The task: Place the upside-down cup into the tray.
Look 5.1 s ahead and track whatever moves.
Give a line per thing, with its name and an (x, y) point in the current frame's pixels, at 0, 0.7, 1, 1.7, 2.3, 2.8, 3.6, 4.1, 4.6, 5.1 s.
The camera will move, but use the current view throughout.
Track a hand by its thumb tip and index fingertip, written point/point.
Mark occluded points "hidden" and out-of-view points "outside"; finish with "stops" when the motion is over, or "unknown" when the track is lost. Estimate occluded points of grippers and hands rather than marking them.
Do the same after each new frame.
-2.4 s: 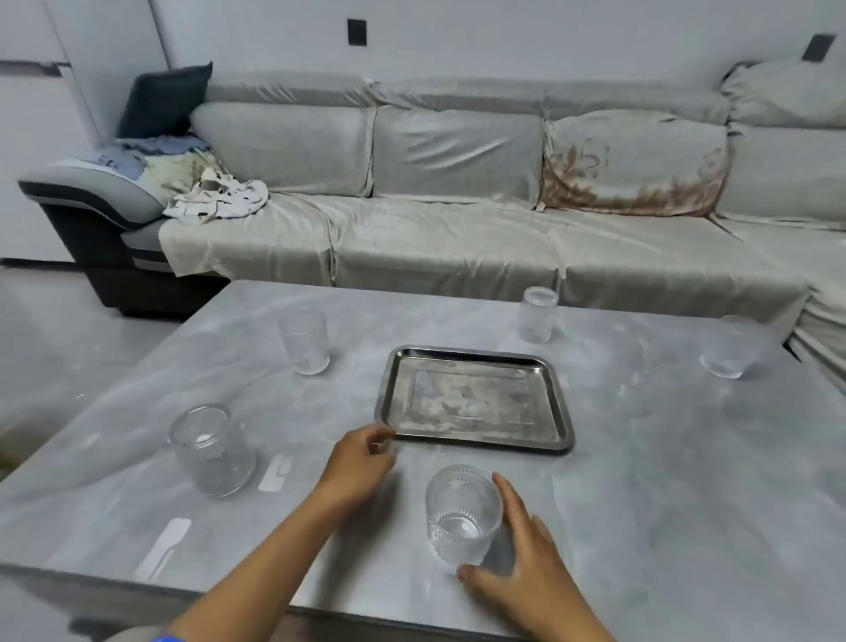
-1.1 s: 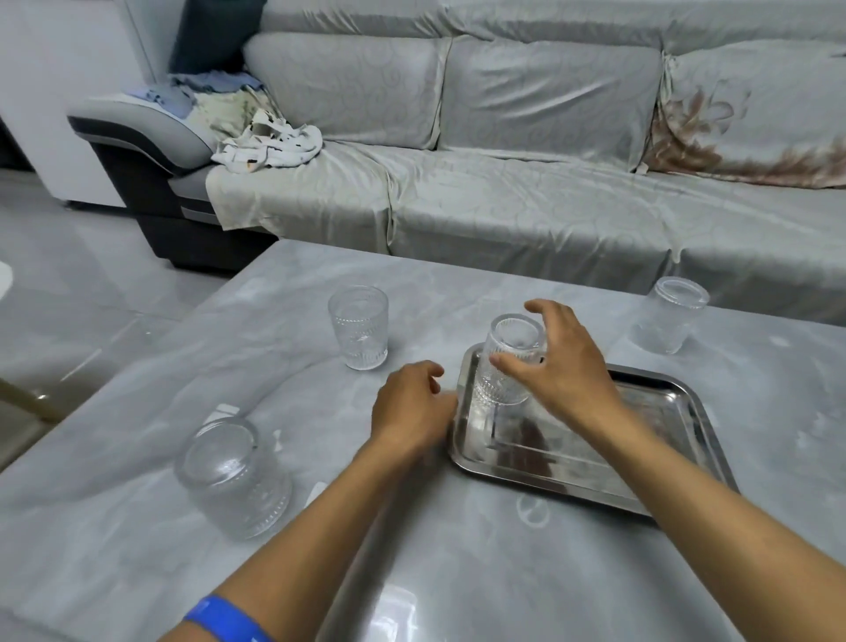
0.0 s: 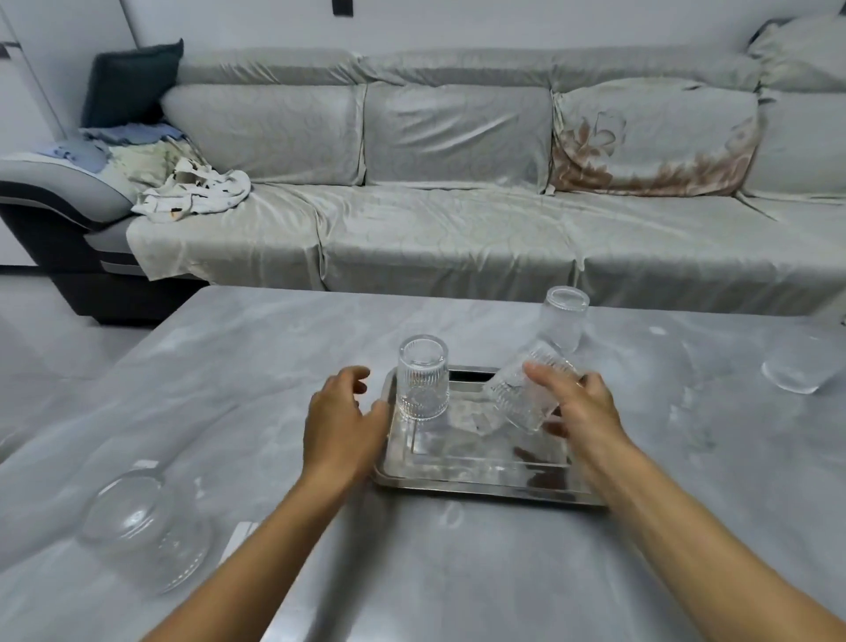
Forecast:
clear ribbed glass cup: (531, 384) (477, 380) stops
clear ribbed glass cup: (148, 531) (148, 531) (148, 531) (239, 482) (561, 390) (536, 384) stops
clear ribbed glass cup: (563, 318) (563, 318) (563, 318) (563, 318) (563, 318) (563, 318) (563, 318) (563, 318) (467, 371) (413, 424)
left hand: (382, 396)/(374, 368) (418, 439)/(394, 398) (393, 422)/(369, 375) (298, 517)/(249, 407) (382, 443)/(380, 432) (379, 442)/(383, 442) (390, 378)/(389, 363) (355, 381)/(375, 381) (381, 442)/(390, 433) (368, 458)/(393, 437)
right hand: (525, 366)/(544, 368) (458, 407)/(494, 359) (463, 459)/(496, 403) (341, 598)/(367, 463) (530, 412)/(569, 369) (511, 412)/(546, 365) (577, 328)/(597, 288) (553, 305)/(570, 286) (450, 368)/(476, 326) (387, 426)/(406, 379)

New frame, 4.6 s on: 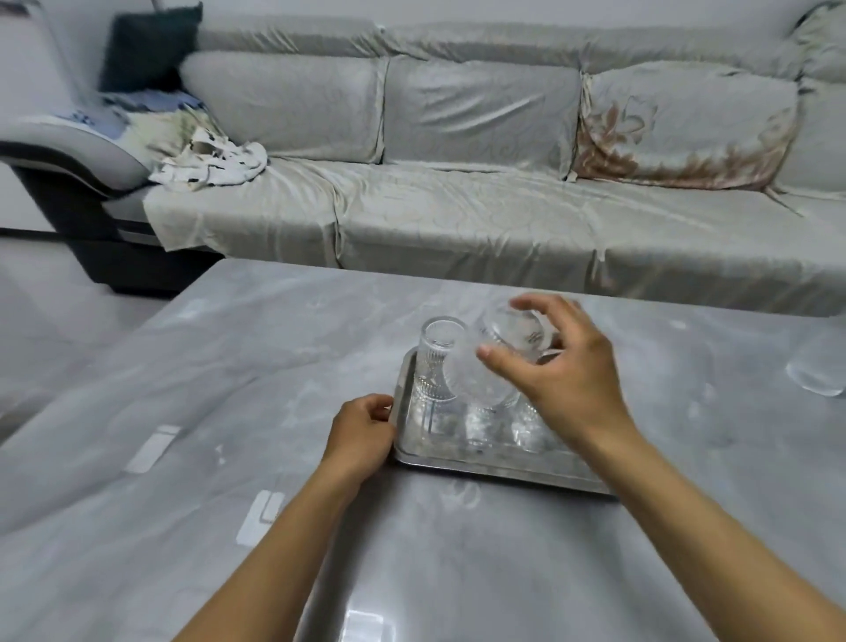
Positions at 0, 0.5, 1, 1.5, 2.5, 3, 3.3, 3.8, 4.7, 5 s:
clear ribbed glass cup: (496, 353) (433, 404) (435, 404) (435, 404) (440, 402) (439, 404) (439, 403) (437, 403) (428, 398) (428, 398)
clear ribbed glass cup: hidden hidden outside outside (628, 403) (507, 414) stops
left hand: (401, 421)/(411, 412) (388, 435)/(413, 416) (567, 434)/(590, 381) (786, 618)/(757, 534) (456, 429)/(431, 368) (447, 442)/(423, 397) (446, 442)/(420, 397) (429, 435)/(413, 380) (741, 484)/(696, 430) (741, 485)/(701, 426)
right hand: (481, 349)/(509, 308) (410, 405)/(429, 360) (610, 453)/(634, 413) outside (588, 419)/(637, 381) (482, 432)/(524, 390) (487, 443)/(527, 385) (508, 453)/(533, 388) outside outside

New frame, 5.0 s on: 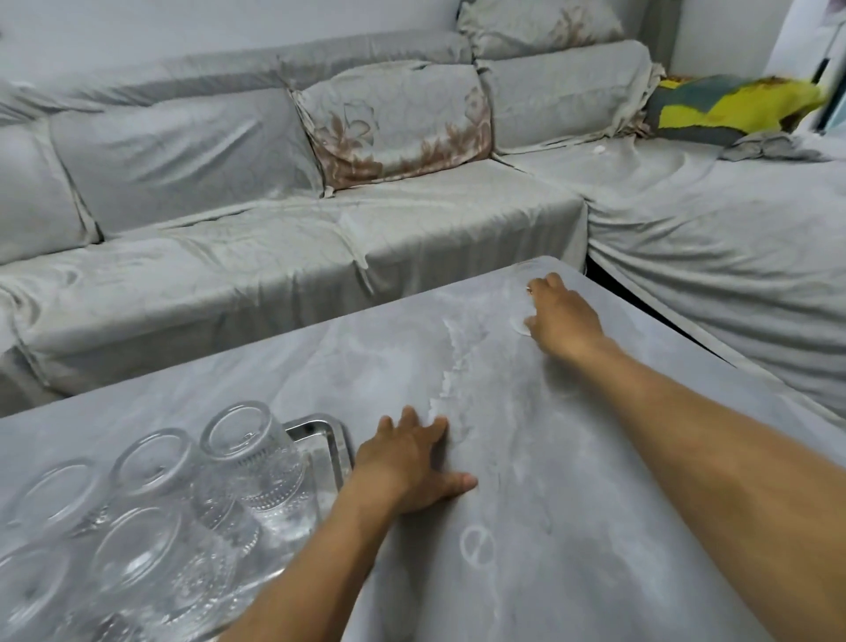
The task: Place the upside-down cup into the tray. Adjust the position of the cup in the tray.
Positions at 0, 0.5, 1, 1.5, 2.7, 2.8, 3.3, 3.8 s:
clear ribbed glass cup: (40, 596) (40, 596) (40, 596) (71, 605) (79, 603) stops
clear ribbed glass cup: (529, 304) (387, 393) (142, 537) (271, 520) (277, 517) stops
left hand: (474, 484)/(443, 427) (385, 468)/(360, 426) outside outside/(27, 616) outside outside outside/(22, 555) outside/(35, 537)
right hand: (537, 313)/(539, 293) (412, 397)/(411, 409) (118, 617)/(167, 470) (209, 599)/(262, 492) (348, 517)/(348, 528) (348, 515)/(350, 526) (315, 562)/(290, 461) (300, 551)/(273, 443)

